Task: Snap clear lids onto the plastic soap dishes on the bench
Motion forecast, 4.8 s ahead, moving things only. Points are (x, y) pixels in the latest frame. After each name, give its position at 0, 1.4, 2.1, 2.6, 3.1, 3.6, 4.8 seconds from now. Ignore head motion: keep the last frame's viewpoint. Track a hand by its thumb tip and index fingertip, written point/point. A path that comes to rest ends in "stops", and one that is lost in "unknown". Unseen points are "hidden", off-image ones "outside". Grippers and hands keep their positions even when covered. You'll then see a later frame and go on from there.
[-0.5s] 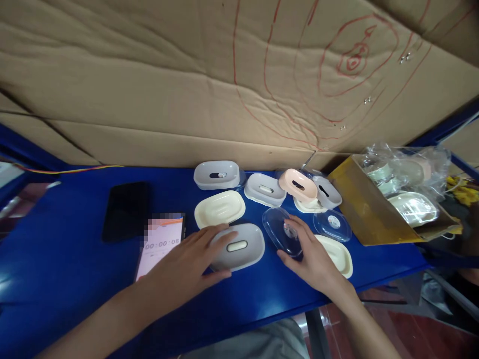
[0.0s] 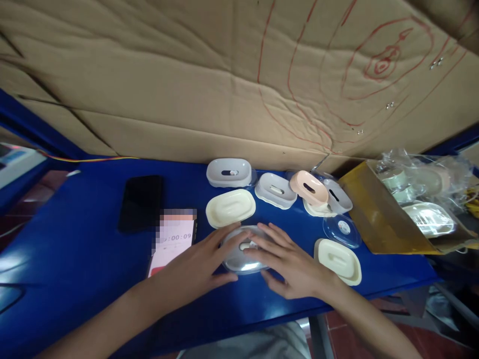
grey soap dish with cream base: (244, 250) (240, 254) (240, 257) (235, 263) (228, 210) (222, 204) (222, 204)
clear lid with sticker: (245, 248) (241, 252) (240, 255) (236, 261) (228, 207) (223, 201) (223, 201)
cream soap dish base: (231, 208) (231, 208) (231, 208) (236, 211) (275, 227) (264, 240) (252, 249)
grey slotted soap dish: (275, 190) (275, 190) (275, 190) (275, 190) (275, 190) (283, 216) (251, 250)
pink slotted soap dish: (309, 187) (309, 187) (309, 187) (309, 187) (309, 187) (309, 187) (310, 205)
left hand: (233, 272)/(249, 233) (231, 278)/(245, 230) (228, 276)/(247, 239) (210, 283)/(238, 245) (217, 224)/(223, 198) (238, 258)/(250, 259) (230, 265)/(244, 252)
right hand: (266, 269)/(244, 252) (248, 279)/(235, 256) (246, 283)/(233, 264) (252, 229)/(241, 218) (285, 228)/(277, 215) (293, 242)/(286, 227) (307, 219)/(308, 202)

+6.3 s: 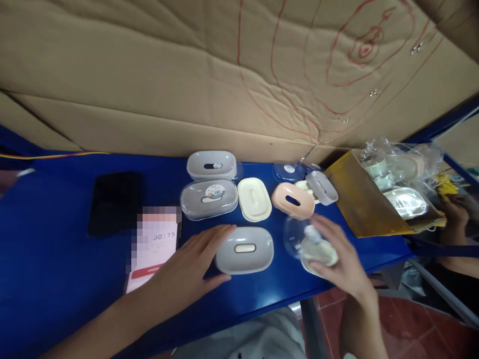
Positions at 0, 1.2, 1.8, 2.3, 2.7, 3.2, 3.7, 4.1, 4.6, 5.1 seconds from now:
grey slotted soap dish: (244, 250) (242, 242) (244, 233) (245, 233) (315, 238) (336, 234) stops
clear lid with sticker: (305, 237) (240, 239) (237, 229) (236, 229) (299, 230) (315, 276) stops
cream soap dish base: (320, 253) (316, 238) (284, 241) (285, 242) (268, 242) (245, 241) (238, 242) (240, 241) hidden hidden
pink slotted soap dish: (293, 200) (293, 200) (294, 205) (282, 242) (257, 285) (243, 242) (237, 243) (239, 243) (236, 242) (233, 241)
clear lid with sticker: (289, 172) (289, 172) (289, 172) (289, 172) (289, 172) (289, 172) (287, 173) (281, 182) (235, 240) (233, 239)
left hand: (221, 268)/(234, 229) (219, 254)/(229, 222) (231, 264)/(248, 248) (208, 256)/(243, 247) (279, 268)/(298, 249) (223, 262)/(232, 245) (219, 261)/(225, 245) (218, 261)/(228, 227) (225, 263)/(227, 219) (230, 263)/(232, 223)
right hand: (309, 259)/(311, 224) (308, 250)/(307, 231) (304, 223)/(297, 213) (295, 261)/(285, 253) (273, 305)/(265, 295) (253, 214)/(250, 199) (285, 184)/(278, 166) (275, 199)/(274, 171) (240, 269)/(224, 230) (237, 267)/(221, 222)

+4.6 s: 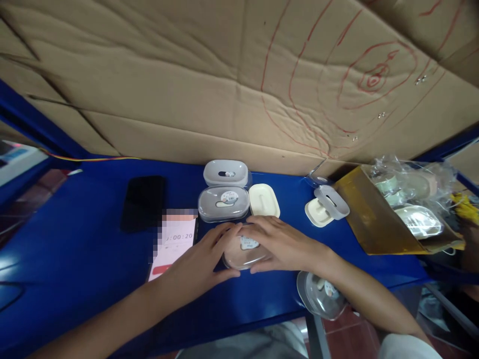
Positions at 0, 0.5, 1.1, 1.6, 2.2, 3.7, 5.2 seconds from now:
pink slotted soap dish: (246, 248) (244, 247) (242, 246) (256, 257) (288, 243) (303, 237) (303, 237)
clear lid with sticker: (247, 245) (245, 245) (243, 243) (257, 253) (290, 239) (304, 235) (304, 235)
cream soap dish base: (264, 201) (264, 201) (264, 201) (264, 201) (264, 201) (226, 279) (263, 269)
grey slotted soap dish: (332, 201) (332, 201) (332, 201) (332, 201) (333, 201) (301, 286) (264, 272)
clear lid with sticker: (320, 179) (320, 179) (320, 179) (320, 179) (320, 179) (320, 179) (318, 193)
left hand: (235, 269)/(241, 225) (241, 268)/(245, 229) (237, 261)/(245, 228) (239, 273)/(257, 241) (263, 242)/(288, 218) (256, 314)/(271, 294) (246, 289)/(256, 271)
right hand: (250, 275)/(237, 235) (246, 274)/(235, 228) (246, 271)/(235, 230) (297, 166)/(294, 165) (332, 215)/(322, 212) (343, 288)/(324, 292) (323, 211)/(318, 200)

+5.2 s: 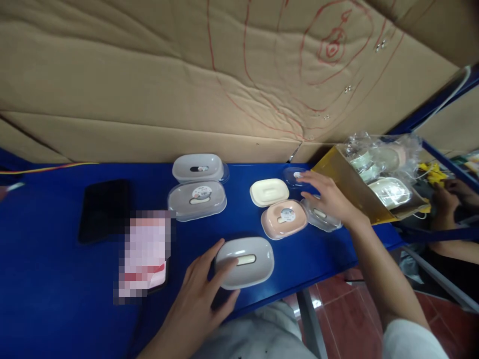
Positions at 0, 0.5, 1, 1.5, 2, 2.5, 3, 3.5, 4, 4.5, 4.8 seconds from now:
grey slotted soap dish: (323, 213) (323, 213) (323, 213) (323, 213) (323, 213) (330, 226) (327, 214) stops
clear lid with sticker: (323, 211) (323, 211) (323, 211) (323, 211) (323, 211) (330, 223) (328, 211) stops
grey slotted soap dish: (245, 262) (242, 258) (239, 260) (240, 263) (228, 245) (262, 201) (288, 196) stops
clear lid with sticker: (297, 177) (288, 195) (239, 258) (240, 261) (228, 242) (262, 197) (289, 193) stops
cream soap dish base: (269, 191) (269, 191) (269, 191) (269, 191) (269, 189) (280, 182) (287, 172) (254, 178) stops
grey slotted soap dish: (198, 169) (198, 169) (198, 169) (198, 169) (198, 169) (198, 169) (198, 169) (199, 170) (169, 170) (200, 171) (221, 168)
clear lid with sticker: hidden hidden hidden hidden hidden hidden hidden (218, 175) (206, 176) (277, 167) (286, 170)
left hand: (228, 282)/(236, 263) (225, 281)/(219, 246) (229, 283)/(222, 245) (229, 283)/(230, 250) (222, 264)/(210, 240) (255, 214)/(251, 193) (223, 184)/(232, 168) (189, 182)/(193, 176) (152, 183)/(158, 177) (185, 181)/(187, 177) (207, 178)/(208, 175)
right hand: (302, 195)/(296, 185) (290, 218)/(285, 189) (248, 286)/(236, 256) (253, 299)/(239, 259) (278, 190)/(270, 177) (313, 209)/(306, 194) (301, 185)/(291, 179) (249, 178)/(241, 173) (215, 191)/(205, 169) (278, 176)/(274, 162) (282, 174)/(278, 166)

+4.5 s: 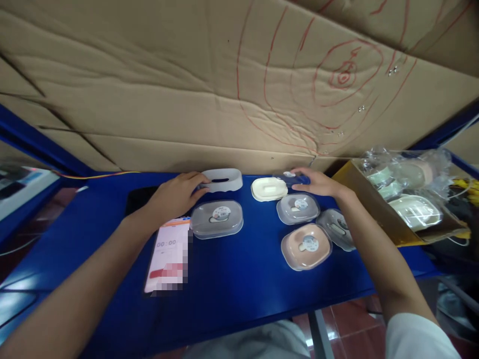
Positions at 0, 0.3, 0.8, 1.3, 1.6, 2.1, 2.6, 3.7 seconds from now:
cream soap dish base: (269, 188) (269, 188) (262, 202) (267, 250) (278, 281) (278, 281) (270, 269) (227, 264)
grey slotted soap dish: (220, 181) (239, 179) (233, 236) (236, 238) (257, 254) (269, 270) (264, 272) (241, 270)
clear lid with sticker: (290, 178) (299, 183) (298, 185) (298, 185) (298, 185) (298, 185) (298, 185) (272, 229)
left hand: (207, 189)/(209, 186) (226, 187)/(226, 185) (211, 273)/(221, 253) (220, 268)/(227, 255) (234, 291)/(250, 275) (240, 293)/(259, 283) (255, 292)/(254, 275) (227, 298)/(232, 288)
right hand: (292, 187)/(288, 174) (295, 185)/(291, 177) (265, 217)/(260, 221) (261, 269)/(254, 269) (305, 280)/(294, 260) (291, 290)/(286, 263) (277, 316)/(267, 295) (291, 236)/(290, 204)

